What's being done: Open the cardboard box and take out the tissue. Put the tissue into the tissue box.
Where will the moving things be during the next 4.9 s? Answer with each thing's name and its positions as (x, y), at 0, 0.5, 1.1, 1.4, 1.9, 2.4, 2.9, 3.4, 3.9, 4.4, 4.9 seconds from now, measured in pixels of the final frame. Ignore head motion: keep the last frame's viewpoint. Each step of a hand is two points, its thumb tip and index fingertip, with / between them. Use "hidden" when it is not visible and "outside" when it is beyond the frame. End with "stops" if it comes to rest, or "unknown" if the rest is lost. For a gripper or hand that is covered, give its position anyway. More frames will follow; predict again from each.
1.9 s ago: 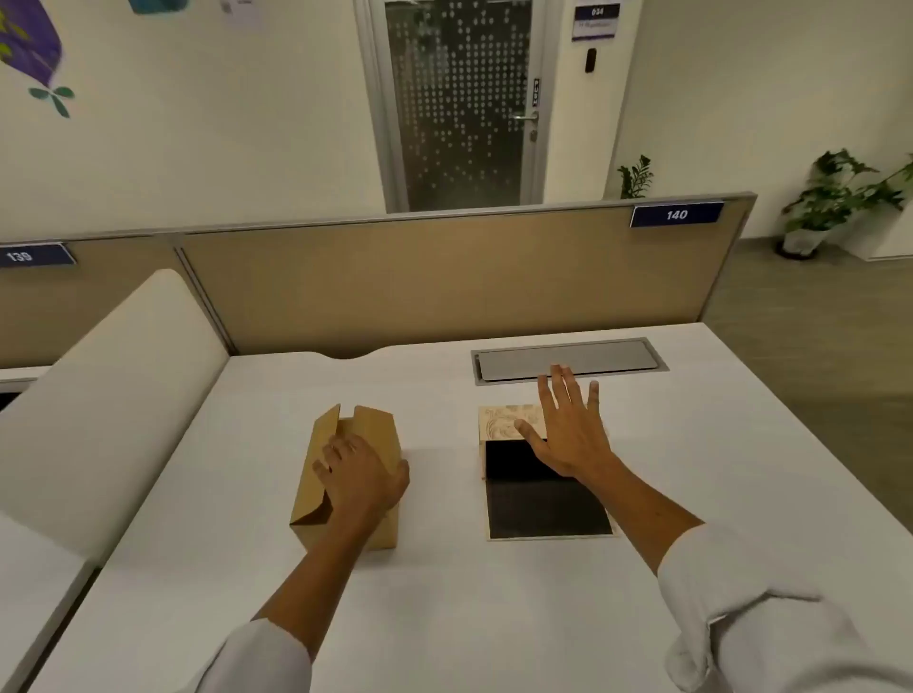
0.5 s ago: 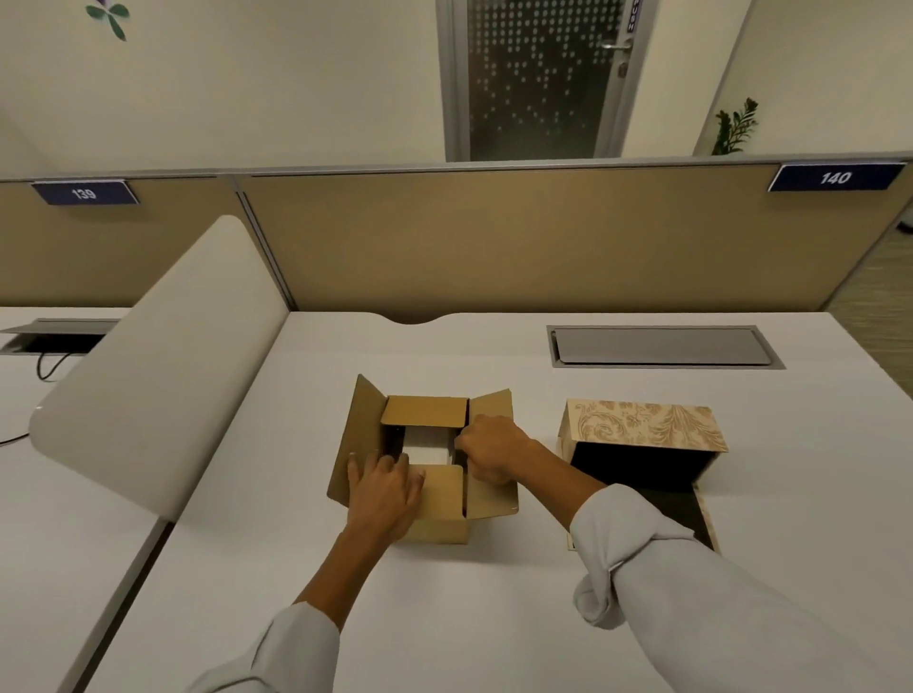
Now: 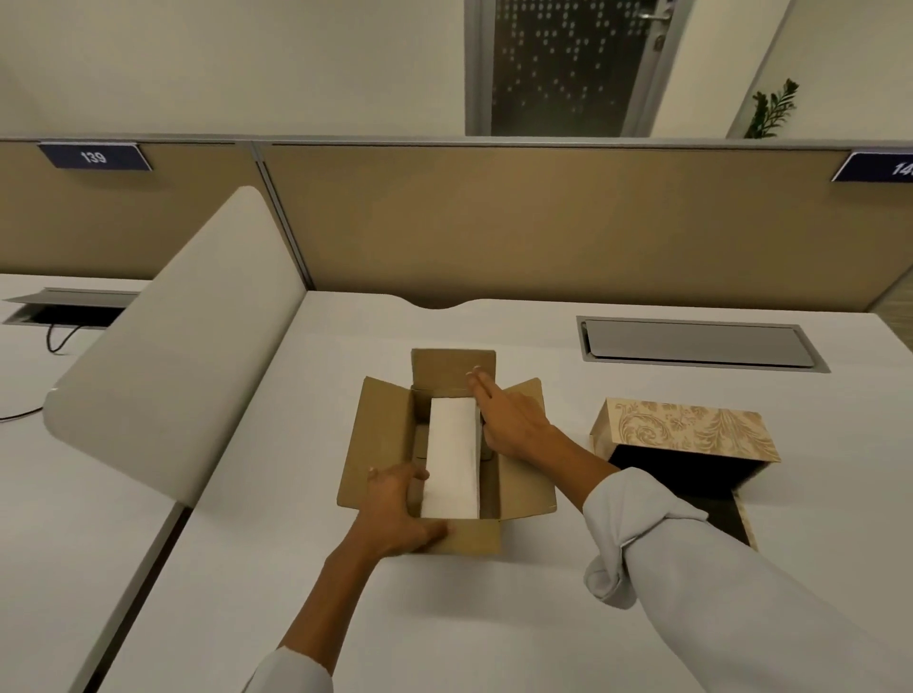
brown cardboard box: (449, 457) (449, 462) (444, 459) (444, 460) (431, 453) (441, 461) stops
stack of white tissues: (452, 457) (452, 457) (447, 456) (446, 458) (432, 451) (462, 440) (530, 496) (670, 538) (676, 560) (689, 583) (687, 580)
left hand: (452, 525)/(424, 475) (459, 545)/(420, 510) (446, 532)/(409, 488) (443, 529)/(406, 485) (443, 529)/(416, 518) (440, 541)/(417, 492) (415, 402)/(472, 427) (602, 501)/(585, 473) (648, 598)/(626, 536) (678, 643)/(646, 518) (643, 617)/(618, 537)
right hand: (494, 419)/(473, 369) (465, 421)/(470, 375) (438, 463)/(459, 464) (439, 462)/(459, 455) (411, 454)/(444, 449) (445, 420)/(466, 417) (544, 484)/(515, 473) (663, 542)/(629, 515) (705, 601)/(680, 541) (708, 624)/(688, 526) (726, 622)/(706, 536)

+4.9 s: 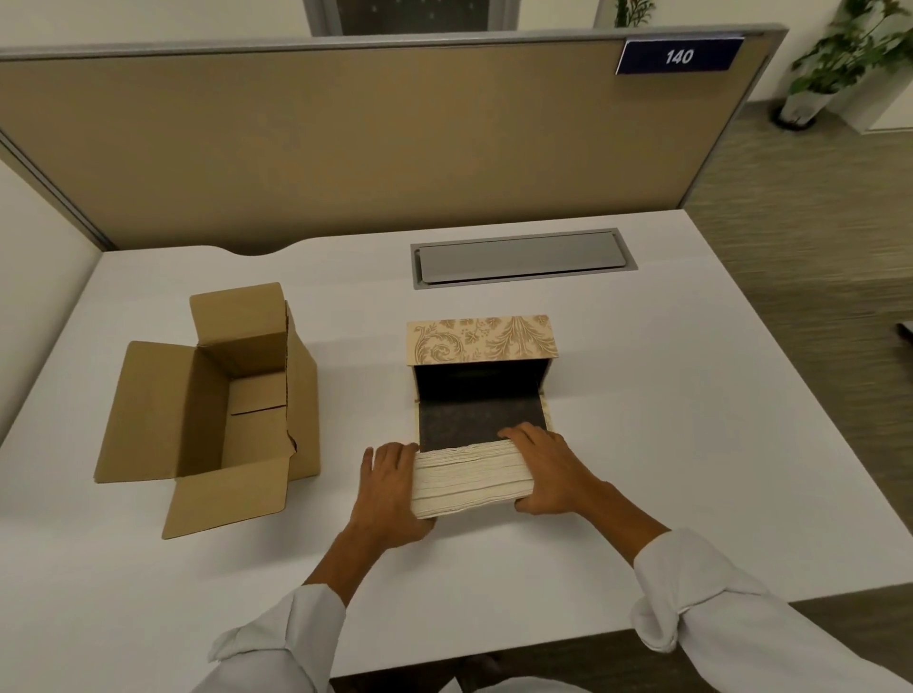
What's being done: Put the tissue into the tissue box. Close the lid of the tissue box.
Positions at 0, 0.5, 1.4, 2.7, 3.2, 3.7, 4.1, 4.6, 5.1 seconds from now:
stack of white tissues: (471, 477) (467, 462) (490, 423) (489, 418) (488, 415) (490, 414) (489, 413) (492, 432) (488, 439)
beige floral tissue box: (481, 370) (481, 370) (481, 370) (481, 370) (481, 370) (481, 370) (478, 359) (485, 389) (483, 397)
left hand: (440, 517)/(421, 452) (417, 491)/(406, 456) (449, 397)/(446, 410) (432, 397)/(425, 420) (492, 436)/(487, 413) (510, 455)/(509, 422) (512, 457)/(510, 417) (508, 466)/(509, 420) (518, 473)/(500, 428)
right hand: (511, 505)/(501, 435) (521, 476)/(518, 411) (522, 407)/(521, 409) (527, 396)/(534, 399) (526, 394)/(547, 394) (513, 324)/(529, 308) (447, 337)/(474, 339) (443, 363)/(470, 382) (438, 362)/(456, 385)

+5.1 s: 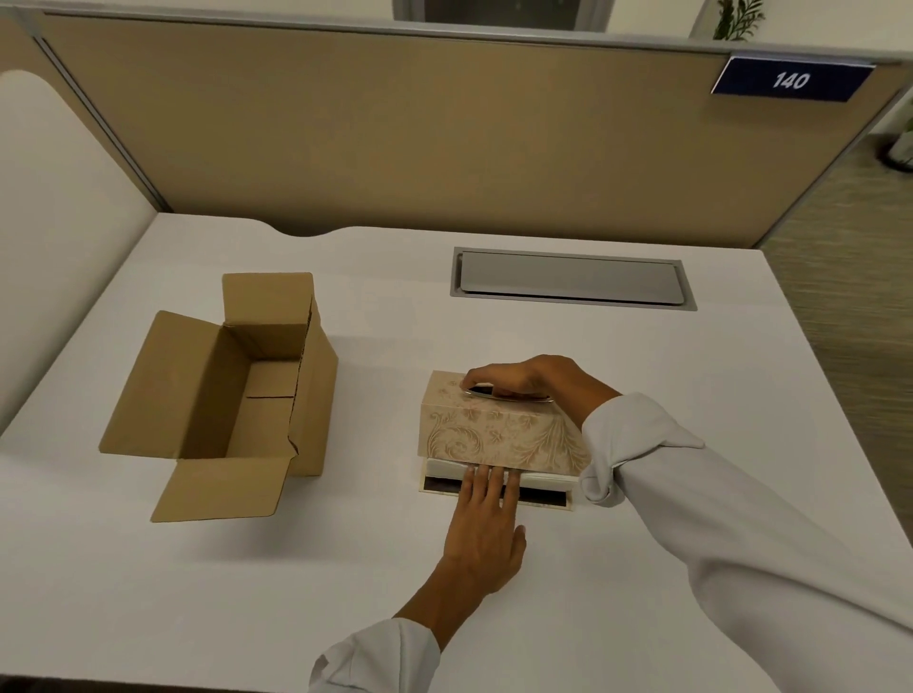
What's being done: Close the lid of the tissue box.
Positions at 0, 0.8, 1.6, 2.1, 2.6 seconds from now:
stack of white tissues: (499, 476) hidden (501, 449) stops
beige floral tissue box: (502, 427) (499, 443) (502, 456) stops
left hand: (525, 519)/(514, 466) (515, 522)/(506, 454) (507, 557)/(505, 482) (497, 562)/(497, 484) (499, 565)/(500, 483)
right hand: (459, 384)/(476, 409) (454, 392)/(492, 436) (485, 433)/(497, 445) (533, 506)/(568, 433) (536, 493)/(567, 429)

